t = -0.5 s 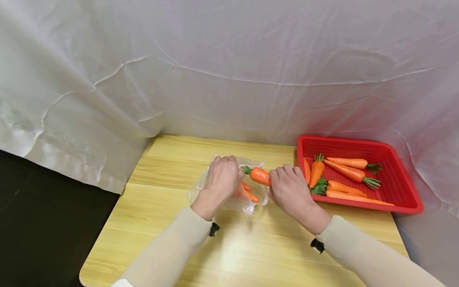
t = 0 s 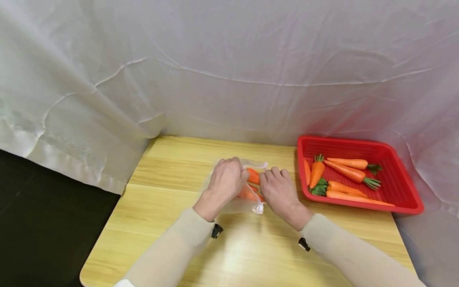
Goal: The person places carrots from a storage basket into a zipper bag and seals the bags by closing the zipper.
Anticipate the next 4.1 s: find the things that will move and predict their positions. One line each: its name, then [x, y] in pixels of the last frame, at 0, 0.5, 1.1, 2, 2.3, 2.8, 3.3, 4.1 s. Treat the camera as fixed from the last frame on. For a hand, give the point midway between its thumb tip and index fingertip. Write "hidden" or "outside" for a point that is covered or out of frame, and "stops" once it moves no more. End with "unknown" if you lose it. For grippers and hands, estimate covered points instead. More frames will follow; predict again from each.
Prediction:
glossy carrot with green stem: [257, 179] [256, 188] [250, 180] [253, 175] [252, 177] [252, 178] stops
right hand: [267, 183] [273, 192] [265, 176] [275, 173] [275, 176] [275, 177] [274, 180] [321, 169]

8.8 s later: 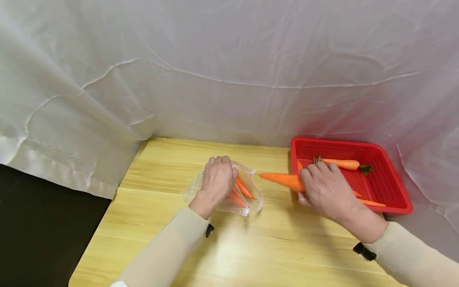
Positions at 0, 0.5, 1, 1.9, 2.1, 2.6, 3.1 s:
tapered carrot with green stem: [289, 181] [259, 193] [262, 177] [250, 179] [248, 179] [238, 189] [234, 190]
left hand: [230, 171] [232, 170] [235, 174] [240, 168] [242, 168] [239, 165] [237, 165]
right hand: [306, 185] [275, 196] [274, 182] [258, 178] [255, 179] [249, 180] [254, 180]

